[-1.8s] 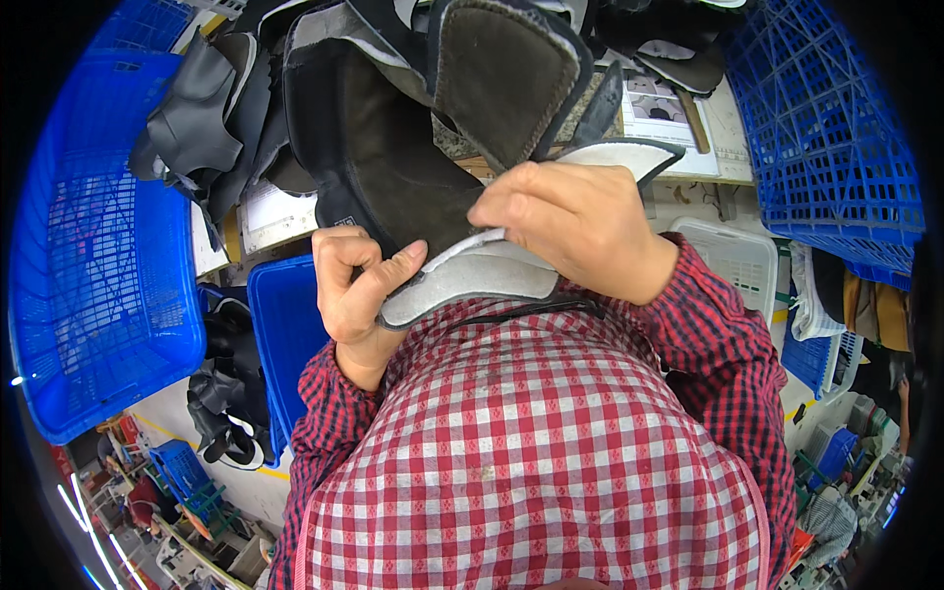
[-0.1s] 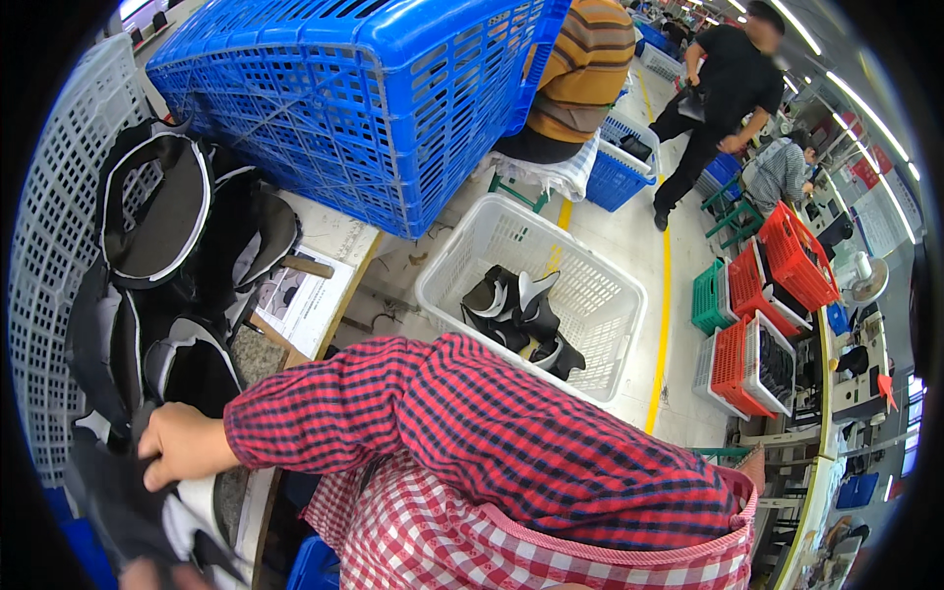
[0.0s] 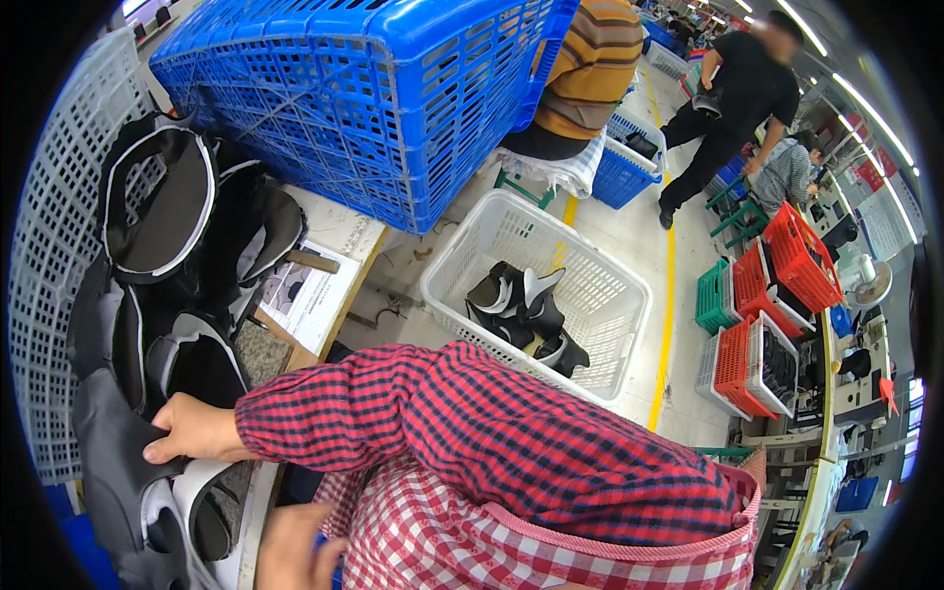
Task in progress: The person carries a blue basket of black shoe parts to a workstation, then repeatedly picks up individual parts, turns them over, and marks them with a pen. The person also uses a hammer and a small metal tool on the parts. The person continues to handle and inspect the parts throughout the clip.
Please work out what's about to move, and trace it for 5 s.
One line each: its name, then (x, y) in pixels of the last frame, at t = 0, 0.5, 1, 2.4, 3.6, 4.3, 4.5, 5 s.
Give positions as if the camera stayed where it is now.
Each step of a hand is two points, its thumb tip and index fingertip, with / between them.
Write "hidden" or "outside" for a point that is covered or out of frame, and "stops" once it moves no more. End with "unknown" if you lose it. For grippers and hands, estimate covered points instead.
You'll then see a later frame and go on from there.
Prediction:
black shoe upper with grey lining: (140, 472) (172, 464) (177, 484) (221, 545) (300, 503) (320, 501) stops
left hand: (282, 537)/(255, 508) (227, 507)/(220, 480) (232, 559)/(215, 533) (326, 564)/(314, 553) (315, 548)/(295, 540) (349, 519)/(341, 505) (356, 525)/(345, 511) (360, 528)/(347, 514)
right hand: (150, 458)/(157, 458) (191, 453)/(196, 462) (193, 463)/(200, 478) (286, 535)/(272, 540) (349, 510)/(337, 513) (358, 506)/(347, 494) (355, 503)/(349, 491) (353, 511)/(359, 500)

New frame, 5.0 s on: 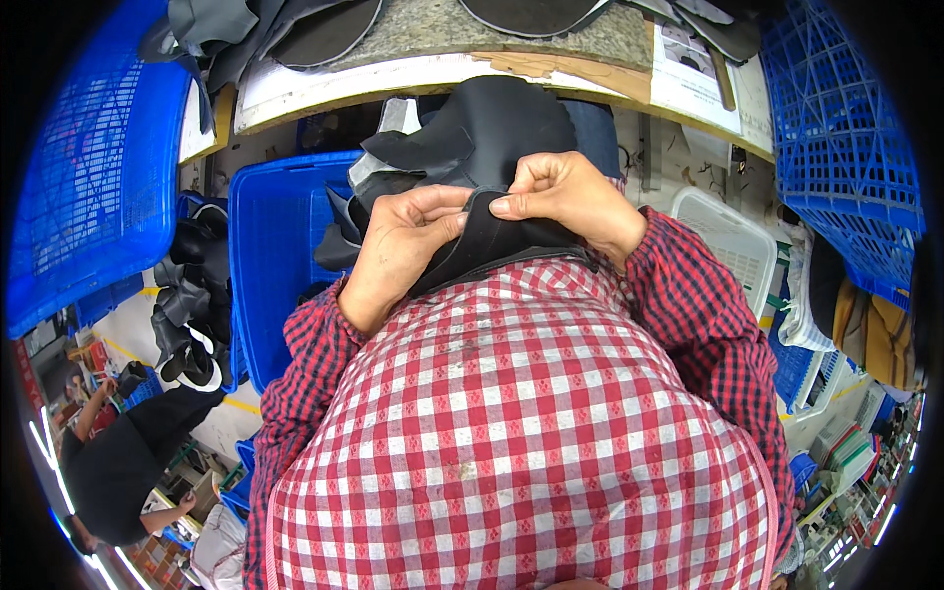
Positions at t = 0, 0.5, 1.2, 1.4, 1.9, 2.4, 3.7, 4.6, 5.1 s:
black shoe upper with grey lining: (479, 165) (481, 167) (491, 166) (485, 173) (435, 221) (429, 214) (438, 210) (425, 221) (431, 215)
left hand: (465, 223)/(475, 200) (464, 222)/(475, 198) (482, 214)/(488, 199) (472, 210)/(474, 198) (373, 174)/(398, 165) (378, 192)/(402, 186) (401, 195)/(391, 176) (405, 189)/(398, 181) (412, 182)/(401, 185)
right hand: (498, 208)/(516, 211) (502, 208)/(518, 212) (503, 209)/(529, 194) (527, 188)/(544, 132) (476, 219)/(496, 203) (448, 222)/(453, 208) (458, 204)/(468, 202) (427, 207)/(452, 173) (427, 197)/(447, 184)

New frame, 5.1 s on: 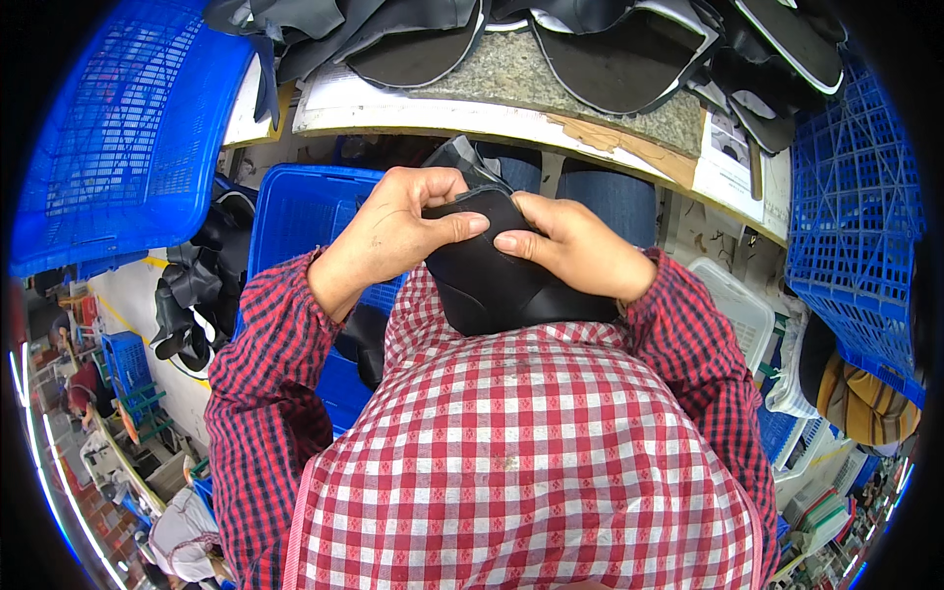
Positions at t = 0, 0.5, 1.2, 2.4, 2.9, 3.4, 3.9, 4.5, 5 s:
black shoe upper with grey lining: (494, 258) (499, 258) (499, 261) (502, 242) (512, 260) (505, 254) (505, 265) (506, 267) (474, 218)
left hand: (484, 226)/(472, 226) (491, 219)/(489, 219) (486, 225)/(481, 223) (466, 198)/(455, 193) (476, 240)/(468, 219) (476, 238)/(469, 223) (479, 218)/(470, 223) (488, 218)/(468, 228) (481, 367)/(485, 363)
right hand: (494, 242)/(510, 233) (495, 239)/(497, 240) (487, 247)/(505, 234) (523, 232)/(543, 219) (541, 240)/(524, 216) (515, 238)/(507, 218) (485, 245)/(501, 231) (506, 246)/(530, 230) (566, 350)/(547, 334)

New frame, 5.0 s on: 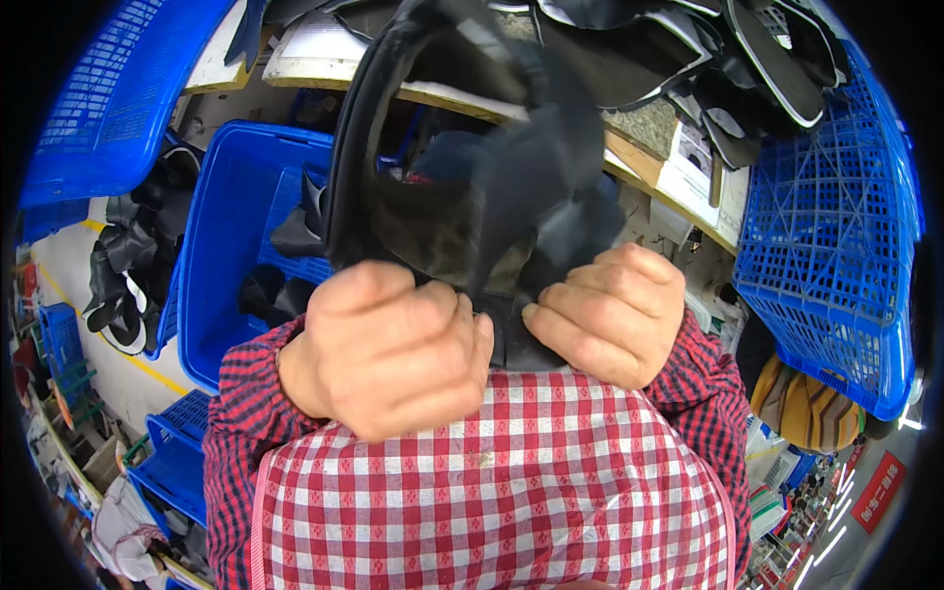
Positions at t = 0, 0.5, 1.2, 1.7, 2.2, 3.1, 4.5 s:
black shoe upper with grey lining: (472, 177) (507, 183) (469, 226) (471, 224) (336, 239) (514, 200) (481, 194)
left hand: (462, 338)/(473, 333) (468, 288)/(463, 272) (452, 183)/(452, 178) (384, 165)/(386, 169) (307, 29)/(303, 78) (513, 229)/(530, 196) (437, 138)/(443, 97)
right hand: (552, 324)/(540, 305) (528, 294)/(531, 268) (464, 232)/(478, 205) (496, 204)/(474, 195) (506, 175)/(509, 73) (583, 195)/(577, 175) (555, 217)/(578, 177)

